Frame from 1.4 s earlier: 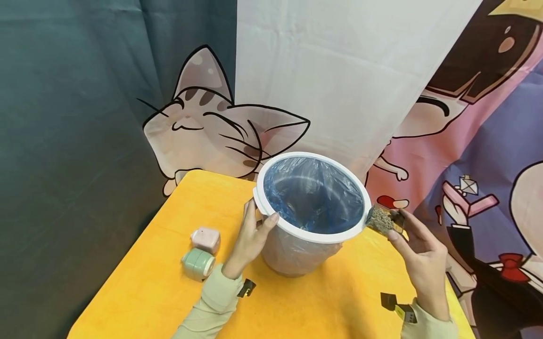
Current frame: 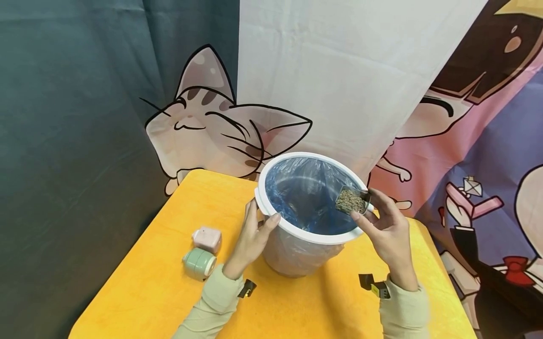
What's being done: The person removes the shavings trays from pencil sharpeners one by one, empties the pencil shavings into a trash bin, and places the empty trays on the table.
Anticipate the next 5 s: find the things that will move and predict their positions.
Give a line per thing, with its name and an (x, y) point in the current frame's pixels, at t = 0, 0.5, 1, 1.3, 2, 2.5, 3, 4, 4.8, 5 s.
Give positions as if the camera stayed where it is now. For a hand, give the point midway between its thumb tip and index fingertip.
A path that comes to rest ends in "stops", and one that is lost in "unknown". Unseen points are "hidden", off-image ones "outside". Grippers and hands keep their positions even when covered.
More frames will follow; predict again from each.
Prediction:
right hand: (363, 205) (355, 205) (350, 205) (348, 205) (345, 206) (345, 206) (346, 206) (341, 217) (338, 209) (341, 210)

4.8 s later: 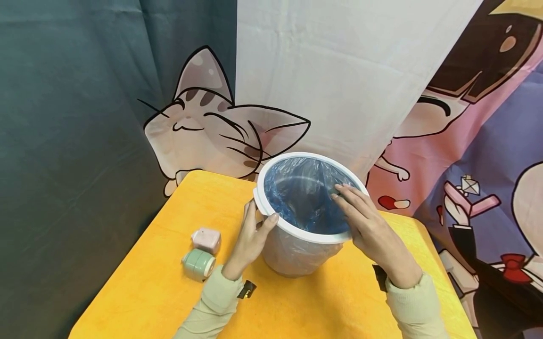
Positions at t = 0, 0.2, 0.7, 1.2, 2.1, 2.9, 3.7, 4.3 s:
smoky gray transparent shavings tray: hidden hidden (341, 200) (341, 203) (349, 209) (356, 211) (376, 215) (387, 221)
right hand: (337, 208) (339, 209) (341, 210) (347, 211) (361, 211) (370, 214) (391, 216) (405, 224)

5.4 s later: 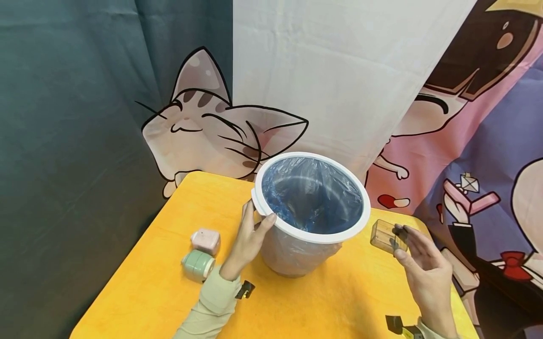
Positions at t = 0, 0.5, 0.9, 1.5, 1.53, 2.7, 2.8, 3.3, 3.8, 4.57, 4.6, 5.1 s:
smoky gray transparent shavings tray: (388, 237) (384, 246) (374, 254) (367, 263) (366, 264) (349, 278) (347, 280) (329, 290) (311, 296) (284, 295) (282, 295) (269, 293)
right hand: (405, 243) (400, 251) (390, 258) (381, 268) (381, 269) (361, 283) (358, 284) (337, 291) (319, 299) (289, 298) (288, 298) (274, 297)

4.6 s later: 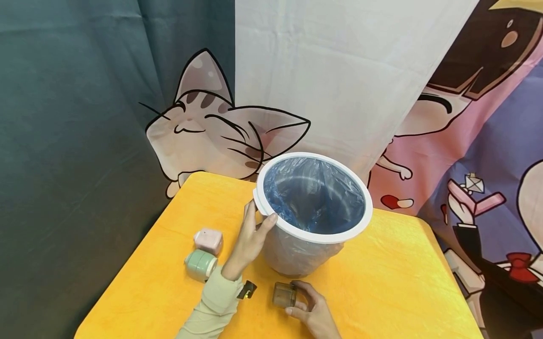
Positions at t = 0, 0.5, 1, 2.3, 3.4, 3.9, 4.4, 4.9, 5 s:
smoky gray transparent shavings tray: (284, 295) (271, 293) (263, 291) (258, 294) stops
left hand: (267, 205) (267, 205) (267, 205) (267, 206) (266, 206) (259, 216) (237, 229) (214, 234) (212, 234)
right hand: (290, 298) (276, 297) (268, 294) (262, 297) (262, 295) (266, 292) (266, 288) (257, 279) (255, 277)

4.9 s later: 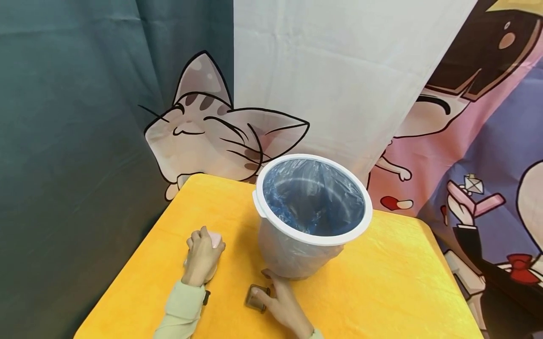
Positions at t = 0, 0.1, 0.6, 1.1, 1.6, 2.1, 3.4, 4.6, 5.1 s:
pink pencil sharpener: (211, 241) (211, 241) (211, 241) (213, 241) (212, 240) (211, 237) (237, 249) stops
left hand: (213, 236) (211, 236) (211, 237) (211, 237) (210, 236) (209, 233) (234, 244) (237, 246) (237, 246)
right hand: (257, 281) (255, 280) (246, 274) (241, 275) (238, 276) (237, 276) (236, 258) stops

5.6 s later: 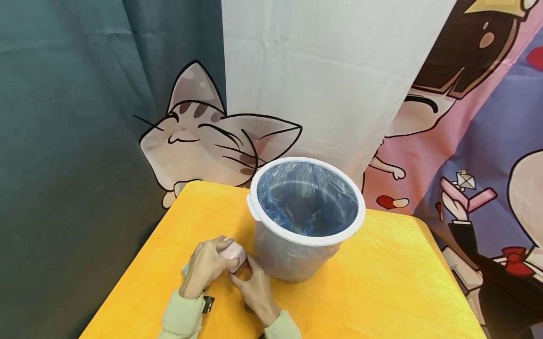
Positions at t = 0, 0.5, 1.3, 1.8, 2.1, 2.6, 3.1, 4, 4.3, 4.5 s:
pink pencil sharpener: (232, 254) (218, 247) (206, 241) (208, 242) (210, 244) (210, 247) (211, 247) stops
pinkish-brown transparent shavings tray: (238, 263) (236, 264) (243, 276) (249, 283) (251, 288) (261, 294) (268, 292) (280, 295) stops
left hand: (234, 251) (221, 244) (208, 238) (209, 238) (211, 240) (210, 243) (210, 244) (212, 238) (217, 227) (220, 217)
right hand: (232, 265) (236, 267) (247, 278) (254, 284) (256, 289) (266, 294) (273, 294) (288, 297) stops

